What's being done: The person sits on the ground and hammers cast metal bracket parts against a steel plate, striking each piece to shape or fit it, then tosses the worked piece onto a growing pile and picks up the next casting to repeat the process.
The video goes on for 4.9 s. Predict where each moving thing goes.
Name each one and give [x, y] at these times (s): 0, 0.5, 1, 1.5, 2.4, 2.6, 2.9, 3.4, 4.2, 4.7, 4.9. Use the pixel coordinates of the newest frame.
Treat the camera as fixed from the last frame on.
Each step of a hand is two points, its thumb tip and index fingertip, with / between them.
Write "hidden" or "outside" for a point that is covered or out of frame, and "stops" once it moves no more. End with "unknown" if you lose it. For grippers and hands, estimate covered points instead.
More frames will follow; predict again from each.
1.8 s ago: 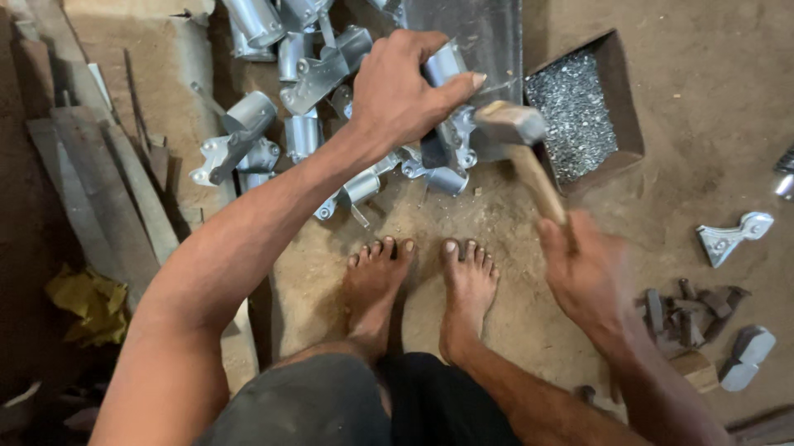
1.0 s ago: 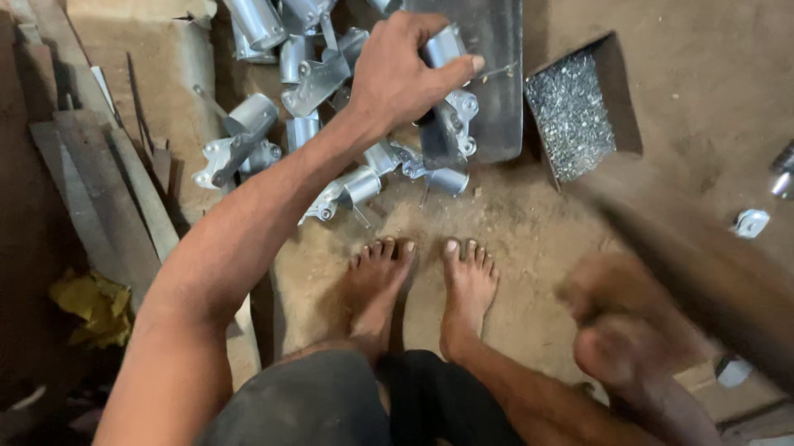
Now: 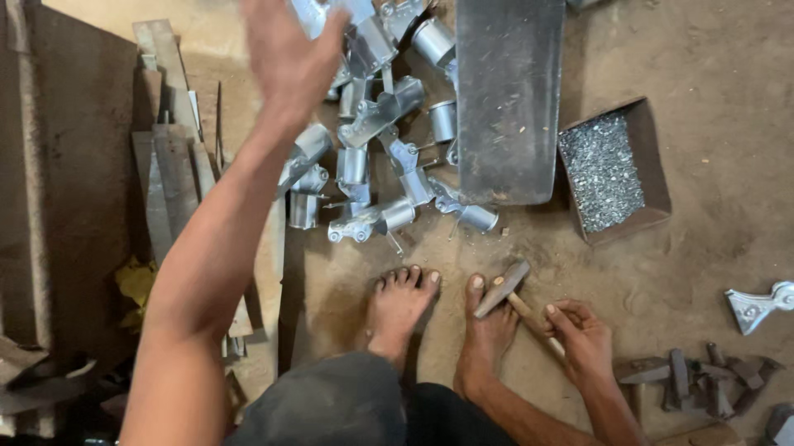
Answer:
wooden-handled cross-peen hammer: [524, 310] [534, 322] [534, 322] [526, 316] [558, 228] [599, 269] [592, 255] [542, 207] [534, 324] [526, 314] [526, 316]
silver cylindrical metal bracket: hidden [298, 41] [496, 108] [495, 95] [498, 153] [497, 153] [496, 151] [496, 140] [479, 139] [475, 147] [473, 143]
left hand: [350, 16]/outside [291, 59]/[260, 18] [469, 146]/[472, 87] [474, 117]/[471, 100] [467, 172]/[472, 160] [466, 170]/[471, 159] [467, 168]/[471, 156] [467, 157]/[468, 145] [463, 150]/[463, 142] [458, 159]/[458, 153] [457, 156]/[458, 146]
right hand: [551, 310]/[553, 304] [535, 262]/[532, 248] [532, 248]/[545, 229] [535, 345]/[545, 338] [571, 286]/[576, 296] [575, 291]/[576, 293] [581, 292]/[589, 287] [551, 262]/[564, 268] [559, 237]/[563, 229] [530, 328]/[544, 313] [539, 320]/[551, 309]

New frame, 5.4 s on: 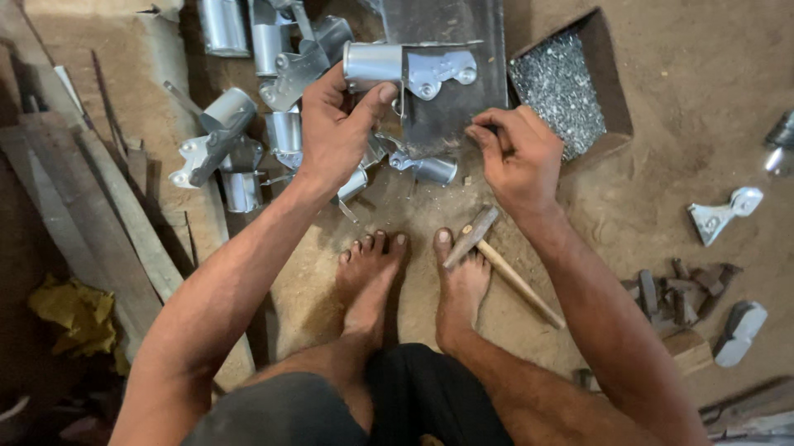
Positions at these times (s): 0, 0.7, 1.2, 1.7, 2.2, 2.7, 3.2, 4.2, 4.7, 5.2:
wooden-handled cross-peen hammer: [502, 266] [501, 255] [558, 175] [556, 160] [572, 188] [617, 205] [511, 249] [503, 263] [536, 240] [552, 207]
silver cylindrical metal bracket: [408, 67] [409, 87] [413, 87] [411, 84] [409, 86] [407, 80] [408, 69] [411, 56] [416, 67] [414, 63]
left hand: [390, 87]/[390, 75] [392, 104]/[391, 89] [396, 109]/[394, 92] [392, 108]/[392, 89] [391, 105]/[390, 89] [388, 102]/[388, 83] [394, 73]/[387, 57] [405, 19]/[393, 24] [423, 35]/[407, 32] [424, 33]/[402, 28]
right hand: [467, 121]/[476, 112] [516, 287]/[529, 283] [553, 216]/[557, 221] [554, 217]/[555, 221] [548, 221]/[555, 210] [546, 223]/[561, 223] [516, 266]/[524, 268] [496, 205]/[512, 188] [537, 285]/[553, 271] [545, 234]/[543, 222]

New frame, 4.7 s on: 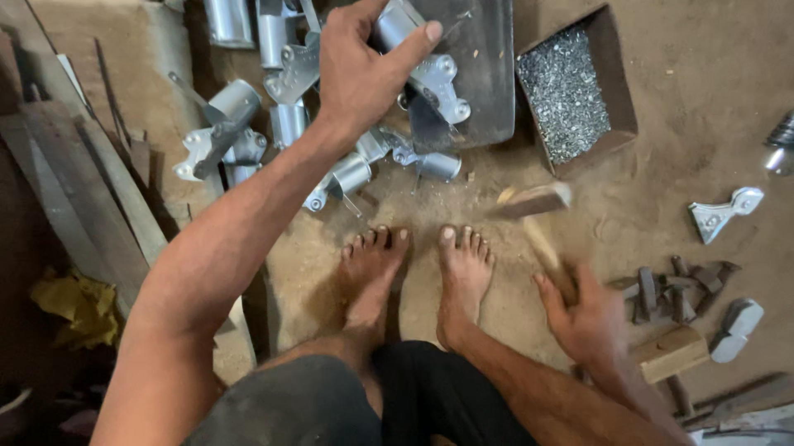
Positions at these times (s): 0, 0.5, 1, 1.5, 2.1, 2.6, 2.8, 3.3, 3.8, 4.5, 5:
wooden-handled cross-peen hammer: [540, 238] [559, 204] [590, 242] [519, 224] [502, 264] [493, 252] [496, 254] [530, 166] [556, 196] [525, 222] [506, 265]
silver cylindrical metal bracket: [424, 62] [422, 56] [425, 56] [425, 53] [411, 83] [428, 93] [434, 92] [437, 94] [436, 91] [434, 70] outside
left hand: [432, 29]/[415, 26] [433, 27]/[410, 22] [435, 26]/[415, 17] [437, 26]/[407, 35] [425, 57]/[399, 67] [443, 63]/[420, 70] [452, 69]/[424, 73] [457, 68]/[430, 68] [457, 62]/[432, 64] [456, 41]/[429, 26] outside
right hand: [539, 282]/[556, 268] [551, 232]/[548, 219] [550, 256]/[570, 224] [516, 249]/[530, 251] [514, 183]/[518, 178] [499, 257]/[515, 239] [509, 289]/[524, 277] [543, 222]/[553, 226] [553, 232]/[571, 219] [528, 253]/[541, 259] [535, 244]/[533, 235]

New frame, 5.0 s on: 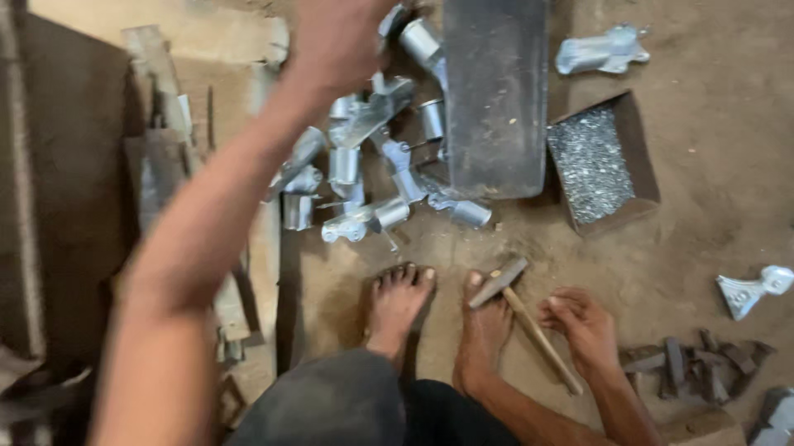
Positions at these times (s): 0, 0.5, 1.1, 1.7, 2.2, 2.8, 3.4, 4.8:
wooden-handled cross-peen hammer: [528, 322] [528, 322] [519, 308] [582, 248] [569, 232] [585, 249] [624, 283] [530, 319]
silver cylindrical metal bracket: hidden hidden [479, 131] [485, 148] [479, 137] [488, 148] [484, 142] [461, 130]
right hand: [558, 304]/[557, 295] [511, 202]/[510, 189] [519, 323]/[537, 319] [569, 281]/[576, 288] [568, 277]/[573, 284] [568, 277]/[569, 274] [549, 277]/[563, 279] [528, 199]/[549, 182]

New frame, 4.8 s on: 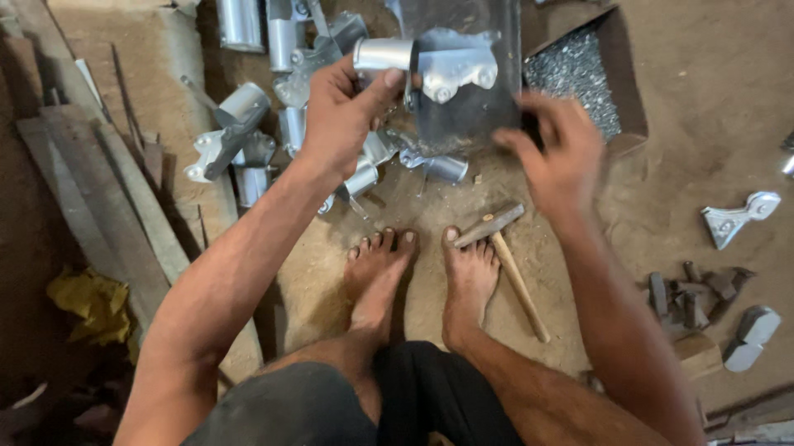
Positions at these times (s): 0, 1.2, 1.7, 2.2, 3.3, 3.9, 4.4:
wooden-handled cross-peen hammer: [511, 266] [542, 158] [589, 215] [532, 168] [511, 266] [548, 222] [574, 228]
silver cylindrical metal bracket: [422, 64] [430, 89] [430, 89] [429, 84] [427, 63] stops
left hand: [399, 74]/[407, 76] [410, 108]/[409, 94] [410, 106]/[408, 93] [409, 98]/[409, 88] [428, 15]/[417, 22] [443, 27]/[417, 38] [445, 30]/[415, 31]
right hand: [504, 140]/[525, 118] [562, 226]/[569, 232] [570, 235]/[587, 223] [529, 216]/[542, 222] [510, 201]/[527, 180] [550, 268]/[566, 267] [552, 233]/[556, 237]

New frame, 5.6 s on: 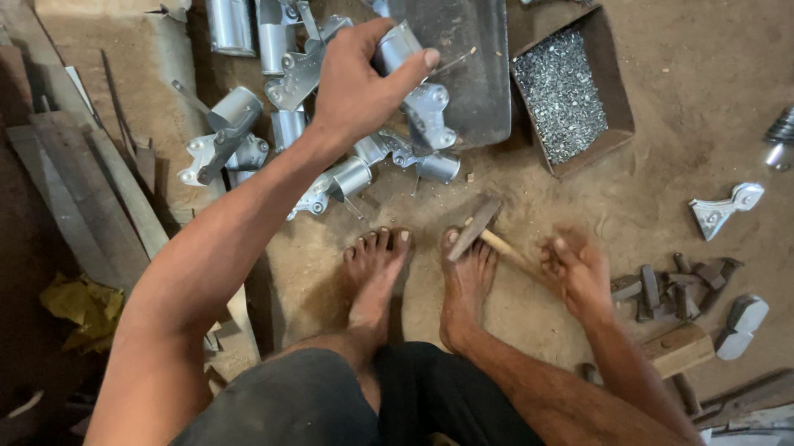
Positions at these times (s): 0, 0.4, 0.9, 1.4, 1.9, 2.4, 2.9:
wooden-handled cross-peen hammer: [502, 248] [506, 253] [501, 252] [566, 197] [553, 184] [539, 178] [670, 237]
silver cylindrical metal bracket: [414, 84] [405, 91] [437, 96] [439, 96] [439, 98] [440, 97] [431, 58]
left hand: [430, 55]/[405, 65] [420, 63]/[401, 73] [455, 70]/[434, 71] [460, 69]/[425, 69] [457, 69]/[426, 69] [458, 68]/[428, 71] [450, 25]/[424, 23]
right hand: [556, 237]/[549, 233] [463, 130]/[467, 113] [508, 281]/[521, 271] [549, 231]/[557, 229] [550, 227]/[559, 226] [537, 221]/[552, 231] [552, 239]/[546, 223]

